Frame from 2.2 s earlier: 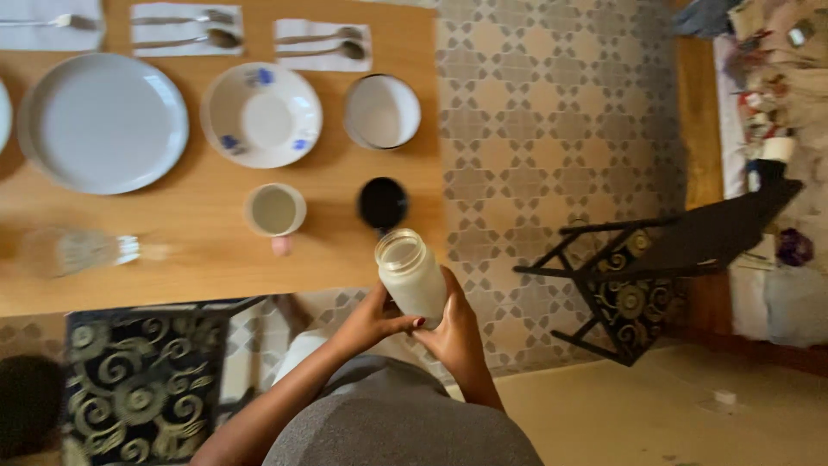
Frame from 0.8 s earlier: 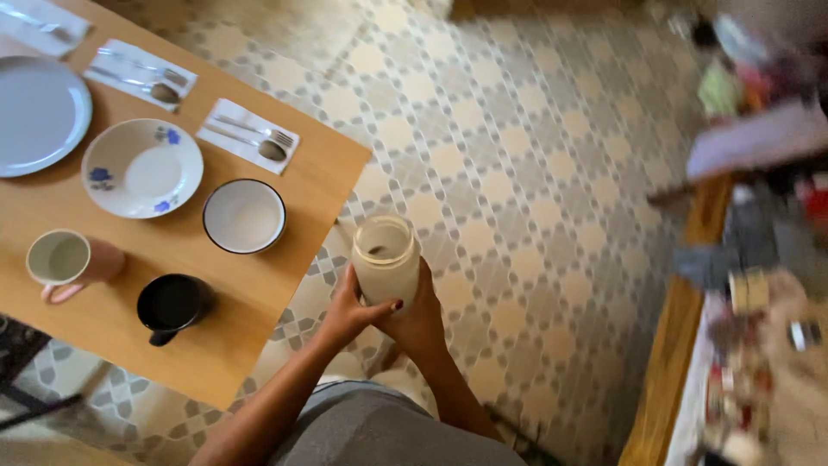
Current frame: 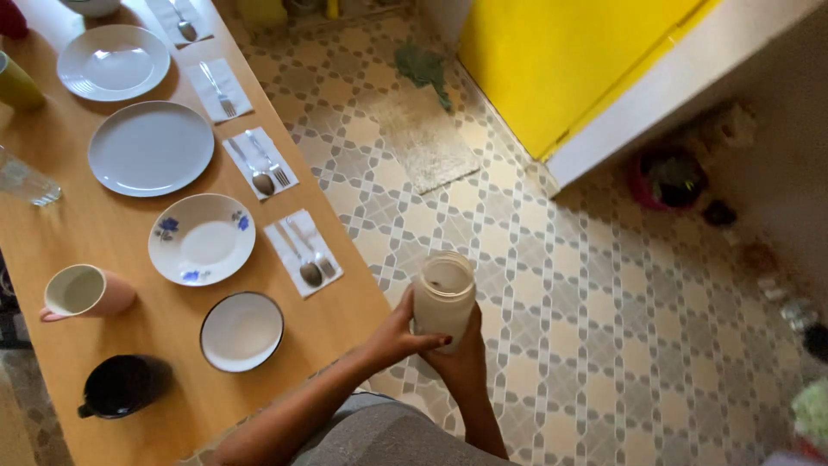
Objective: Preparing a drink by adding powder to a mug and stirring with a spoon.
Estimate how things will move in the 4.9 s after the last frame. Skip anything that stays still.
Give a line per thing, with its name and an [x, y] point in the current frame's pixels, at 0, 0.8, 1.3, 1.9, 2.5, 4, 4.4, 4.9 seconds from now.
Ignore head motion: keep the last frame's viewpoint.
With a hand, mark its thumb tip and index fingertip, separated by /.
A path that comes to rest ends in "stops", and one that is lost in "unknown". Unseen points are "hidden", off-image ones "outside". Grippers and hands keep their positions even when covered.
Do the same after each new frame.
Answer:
frosted plastic bottle: [444, 304] [467, 157] [407, 54] outside outside outside outside outside
left hand: [446, 342]/[429, 276] [488, 169]/[439, 149] [429, 62]/[387, 50] outside outside outside outside outside
right hand: [415, 344]/[467, 296] [470, 187]/[471, 139] [410, 86]/[416, 39] outside outside outside outside outside

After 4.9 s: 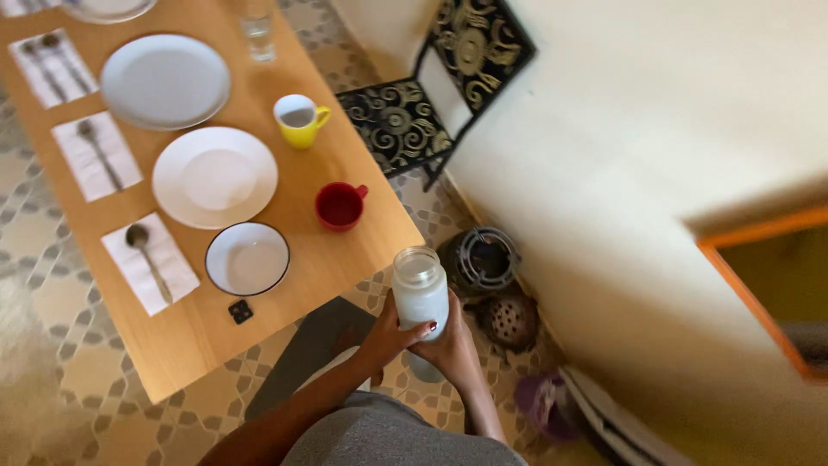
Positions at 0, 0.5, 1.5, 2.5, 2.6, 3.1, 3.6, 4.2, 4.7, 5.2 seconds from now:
frosted plastic bottle: [422, 300] [408, 231] [405, 204] [397, 183] [398, 182] [400, 178] [401, 174] [401, 174] [402, 172] [409, 163]
left hand: [431, 328]/[413, 283] [420, 251]/[397, 225] [417, 206]/[404, 200] [409, 183]/[401, 183] [410, 182]/[401, 181] [411, 179]/[401, 181] [414, 176]/[404, 173] [414, 174]/[407, 170] [417, 172]/[401, 173] [425, 164]/[408, 162]
right hand: [403, 343]/[444, 284] [406, 268]/[424, 210] [436, 226]/[408, 185] [431, 196]/[392, 169] [433, 192]/[394, 165] [437, 186]/[396, 162] [438, 187]/[398, 158] [438, 186]/[401, 158] [438, 182]/[395, 152] [447, 173]/[400, 138]

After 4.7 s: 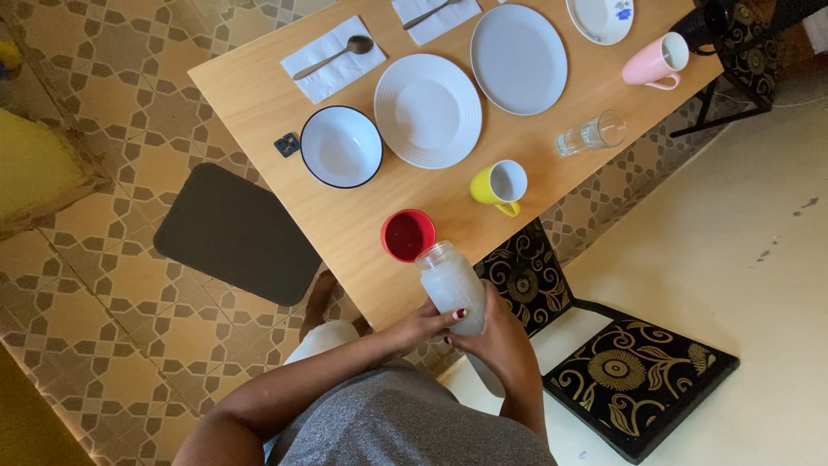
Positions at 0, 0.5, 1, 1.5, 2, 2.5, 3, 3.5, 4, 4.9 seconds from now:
frosted plastic bottle: [455, 294] [466, 301] [479, 308] [471, 288] [488, 266] [544, 239] [552, 227] [554, 222] [557, 220] [559, 215]
left hand: [457, 312]/[457, 292] [468, 322]/[471, 299] [480, 333]/[474, 308] [472, 315]/[464, 277] [491, 290]/[480, 255] [551, 254]/[528, 230] [557, 236]/[540, 227] [559, 232]/[543, 225] [563, 228]/[545, 225] [562, 222]/[572, 222]
right hand: [445, 342]/[476, 284] [458, 351]/[494, 288] [469, 356]/[508, 300] [461, 336]/[505, 280] [479, 311]/[511, 260] [539, 279]/[566, 231] [556, 268]/[572, 218] [564, 263]/[577, 217] [568, 261]/[580, 215] [571, 255]/[585, 196]

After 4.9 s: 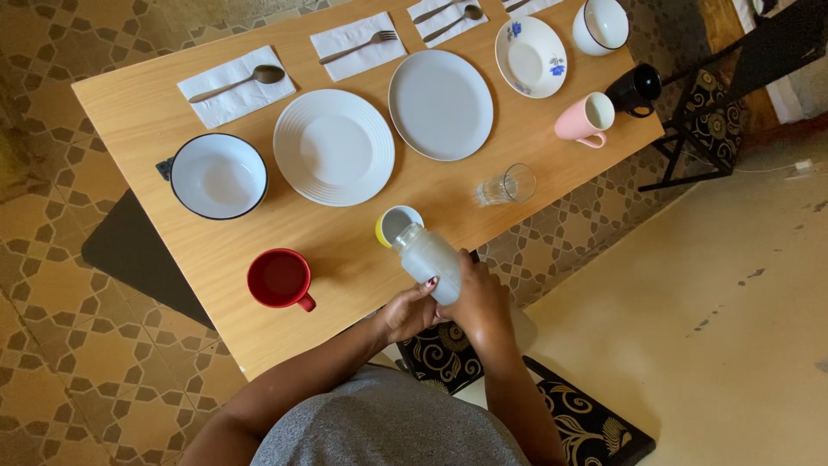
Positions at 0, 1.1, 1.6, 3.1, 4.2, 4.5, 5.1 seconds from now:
frosted plastic bottle: [437, 269] [434, 266] [436, 267] [375, 330] outside outside outside
left hand: [433, 278]/[458, 277] [427, 274]/[449, 273] [432, 276]/[452, 274] [386, 372]/[354, 301] outside outside outside
right hand: [443, 315]/[464, 251] [437, 312]/[462, 248] [431, 313]/[466, 251] [363, 364]/[380, 310] outside outside outside

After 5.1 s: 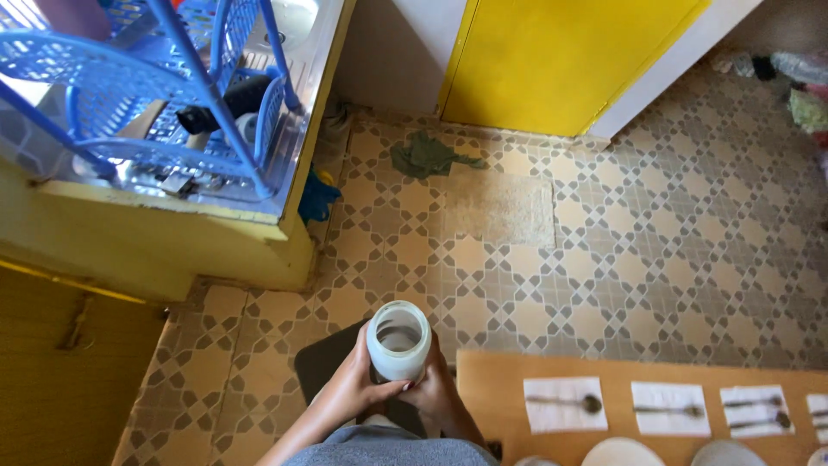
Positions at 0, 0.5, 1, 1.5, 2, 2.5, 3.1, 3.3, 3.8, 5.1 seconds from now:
frosted plastic bottle: [399, 343] [401, 193] [427, 84] [382, 14] outside [272, 9] [265, 12] [267, 27] stops
clear plastic jug with handle: hidden [212, 14] [212, 14] [212, 14] [212, 14] [212, 14] [212, 14] [212, 14] [212, 14] outside
left hand: [410, 386]/[385, 315] [404, 222]/[391, 169] [434, 100]/[415, 67] [402, 29]/[366, 14] [336, 9]/outside [294, 12]/[255, 23] [286, 20]/[256, 33] [292, 34]/[267, 53] [297, 36]/[273, 57] [323, 46]/[306, 60]
right hand: [382, 385]/[413, 324] [385, 241]/[417, 199] [415, 127]/[436, 98] [389, 46]/[386, 16] [325, 14]/outside [293, 31]/[261, 15] [291, 25]/[258, 11] [284, 10]/[262, 3] [273, 2]/outside outside

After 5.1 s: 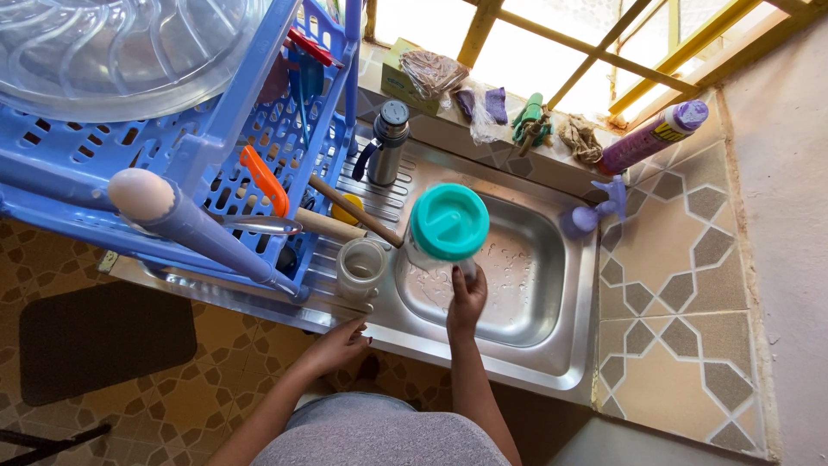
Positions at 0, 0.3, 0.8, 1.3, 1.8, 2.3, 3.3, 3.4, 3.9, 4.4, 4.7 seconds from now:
clear plastic jug with handle: [440, 241] [449, 298] [372, 356] [242, 416] outside outside outside outside outside outside outside
teal jug lid: [449, 221] [459, 286] [367, 352] [209, 430] outside outside outside outside outside outside outside
left hand: [371, 341]/[368, 313] [378, 344]/[374, 323] [359, 412]/[330, 318] outside/[214, 415] outside outside outside outside outside outside outside
right hand: [458, 272]/[463, 264] [485, 336]/[486, 322] [423, 378]/[419, 366] [260, 456]/[260, 426] outside outside outside outside outside outside outside

